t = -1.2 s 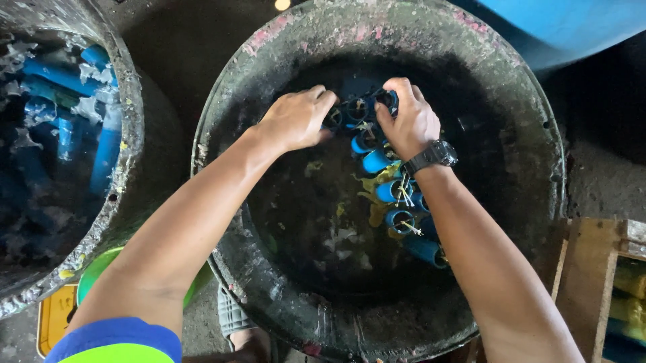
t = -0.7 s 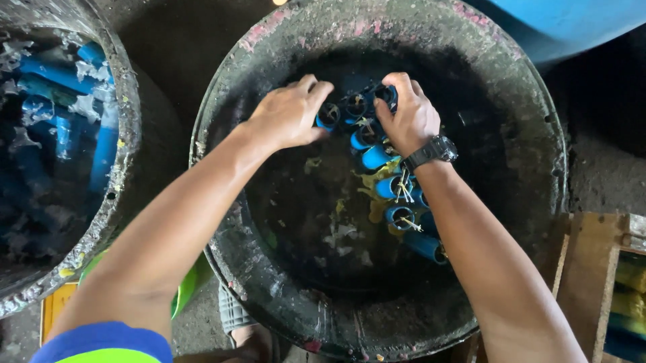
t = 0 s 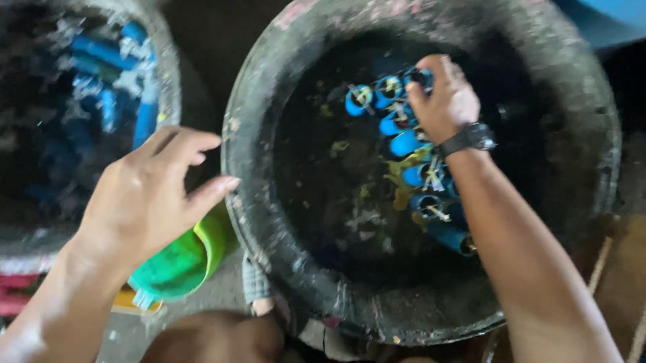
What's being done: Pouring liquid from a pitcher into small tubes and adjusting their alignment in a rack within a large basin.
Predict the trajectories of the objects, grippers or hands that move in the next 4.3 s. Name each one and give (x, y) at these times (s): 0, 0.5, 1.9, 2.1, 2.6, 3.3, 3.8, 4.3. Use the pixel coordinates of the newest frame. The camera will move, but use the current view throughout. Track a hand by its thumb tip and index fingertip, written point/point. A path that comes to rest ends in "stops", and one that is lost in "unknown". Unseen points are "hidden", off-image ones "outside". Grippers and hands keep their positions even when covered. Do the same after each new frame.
turquoise plastic pitcher with yellow-green interior: (178, 256) (178, 256) (163, 254) (153, 259) (227, 252) (405, 128) (421, 88) (434, 79)
left hand: (229, 184)/(211, 146) (167, 317)/(151, 305) (120, 317)/(86, 309) (108, 332)/(61, 317) outside/(116, 291) (409, 188)/(415, 162) (430, 153)/(448, 141) (429, 146)/(461, 151)
right hand: (413, 85)/(422, 66) (415, 86)/(423, 67) (414, 84)/(422, 67) (415, 84)/(425, 67) (407, 85)/(414, 66) (420, 91)/(431, 71) (436, 101)/(430, 64) (413, 78)/(427, 62)

